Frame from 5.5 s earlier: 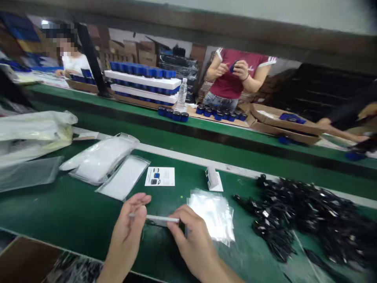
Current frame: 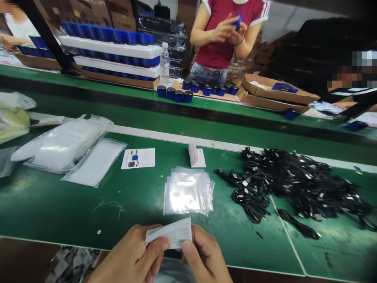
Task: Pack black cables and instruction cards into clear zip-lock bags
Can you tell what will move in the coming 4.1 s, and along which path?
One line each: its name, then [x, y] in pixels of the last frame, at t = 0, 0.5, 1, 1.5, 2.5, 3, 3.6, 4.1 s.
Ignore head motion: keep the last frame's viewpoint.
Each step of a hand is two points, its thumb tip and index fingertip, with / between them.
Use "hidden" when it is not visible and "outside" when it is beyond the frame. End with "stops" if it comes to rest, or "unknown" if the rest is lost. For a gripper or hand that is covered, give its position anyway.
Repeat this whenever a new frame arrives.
bunch of folded instruction cards: [170, 234] [170, 236] [174, 246] [180, 202] [224, 166] [197, 155] [194, 152] [194, 152]
white printed instruction card: [138, 158] [138, 158] [138, 158] [138, 158] [138, 158] [141, 158] [167, 193] [181, 209]
left hand: [169, 235]/[154, 270] [170, 244]/[163, 280] [160, 249]/[174, 253] [169, 205]/[183, 190] [160, 173]/[161, 156] [144, 163]/[142, 150] [143, 172]/[152, 169] [178, 214]/[183, 197]
right hand: [183, 242]/[178, 255] [178, 244]/[170, 267] [180, 238]/[180, 260] [194, 202]/[193, 191] [219, 165]/[218, 171] [196, 144]/[196, 150] [185, 204]/[176, 205] [180, 214]/[188, 199]

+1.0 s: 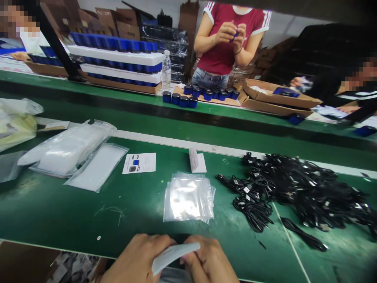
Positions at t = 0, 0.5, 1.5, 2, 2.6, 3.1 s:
bunch of folded instruction cards: [174, 254] [180, 208] [225, 172] [198, 160] [195, 158] [195, 158]
white printed instruction card: [140, 163] [140, 163] [140, 163] [142, 162] [166, 200] [180, 217]
left hand: [160, 257]/[173, 262] [169, 212]/[184, 196] [160, 178]/[162, 161] [145, 168]/[144, 154] [143, 178]/[152, 175] [178, 222]/[184, 203]
right hand: [180, 247]/[180, 269] [194, 209]/[194, 197] [219, 171]/[218, 177] [197, 149]/[197, 155] [184, 211]/[175, 213] [180, 222]/[188, 206]

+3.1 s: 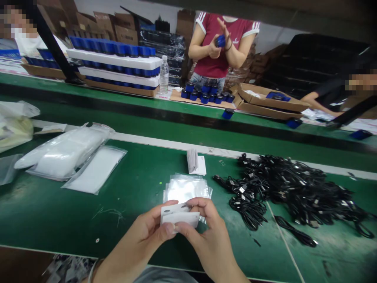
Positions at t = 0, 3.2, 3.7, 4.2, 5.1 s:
white printed instruction card: [178, 216] [214, 169] [201, 164] stops
clear zip-lock bag: hidden hidden hidden [183, 197] [177, 206]
right hand: [178, 222]/[186, 206] [218, 166]/[213, 162] [208, 164]/[210, 151] [197, 191]/[191, 182] [191, 210]/[194, 217]

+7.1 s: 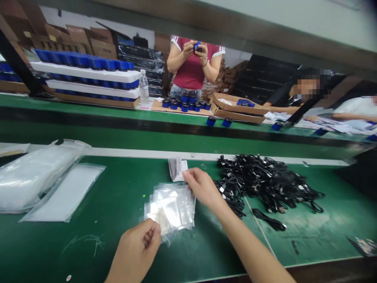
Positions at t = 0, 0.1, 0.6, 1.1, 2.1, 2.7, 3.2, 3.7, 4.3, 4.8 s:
white printed instruction card: [181, 169] [182, 169] [166, 223] [154, 233] [159, 218] [152, 208] [158, 211] [152, 218] [150, 214] [149, 208]
clear zip-lock bag: [160, 220] [161, 220] [144, 204] [139, 201] [152, 207] [151, 208] [155, 209] [152, 218] [150, 213] [149, 207]
coiled black cable: [207, 186] [207, 186] [207, 186] [207, 186] [207, 186] [207, 186] [207, 186] [207, 186] [210, 185] [180, 226]
left hand: [158, 228]/[154, 246] [158, 228]/[154, 246] [141, 206]/[142, 215] [133, 206]/[135, 214] [155, 225]/[158, 233] [146, 209]/[145, 224] [162, 233]/[165, 239] [164, 244]/[170, 248] [166, 220]/[164, 235] [164, 225]/[165, 231]
right hand: [183, 173]/[183, 179] [183, 161]/[183, 168] [182, 217]/[182, 229] [152, 247]/[152, 258] [167, 234]/[162, 238] [169, 232]/[163, 227] [169, 223]/[159, 218] [168, 228]/[163, 241] [205, 185]/[203, 183] [183, 228]/[180, 223]

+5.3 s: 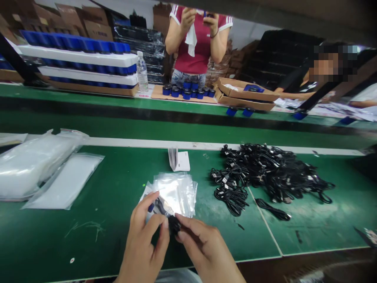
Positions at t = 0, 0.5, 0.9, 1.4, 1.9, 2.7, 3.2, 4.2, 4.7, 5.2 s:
white printed instruction card: [153, 204] [158, 213] [165, 225] [169, 228] [168, 228] [171, 227] [171, 238] [154, 268] hidden hidden
clear zip-lock bag: [155, 204] [161, 215] [167, 224] [169, 225] [169, 225] [171, 225] [171, 235] [154, 266] hidden hidden
coiled black cable: [168, 216] [166, 218] [166, 228] [169, 231] [168, 231] [172, 228] [170, 240] [154, 272] hidden hidden
left hand: [161, 224]/[167, 224] [174, 242]/[177, 243] [177, 235]/[174, 224] [159, 213]/[162, 219] [159, 215]/[163, 223] [163, 222]/[168, 226] [164, 219]/[167, 222] [156, 236]/[161, 246] unknown
right hand: [179, 232]/[168, 219] [173, 222]/[172, 232] [180, 226]/[176, 212] [185, 216]/[186, 225] [184, 217]/[183, 226] [165, 227]/[170, 237] [177, 218]/[177, 230] [161, 242]/[163, 257] [161, 221]/[155, 216] [161, 227]/[152, 227]

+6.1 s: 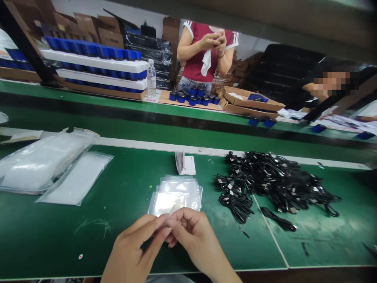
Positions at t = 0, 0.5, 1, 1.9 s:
clear zip-lock bag: [171, 214] [166, 216] [152, 213] [165, 214]
left hand: [165, 230]/[173, 219] [166, 223]/[163, 235] [172, 224]/[168, 240] [163, 221]/[158, 238]
right hand: [166, 221]/[167, 229] [169, 223]/[168, 231] [178, 228]/[166, 225] [184, 156]/[184, 160]

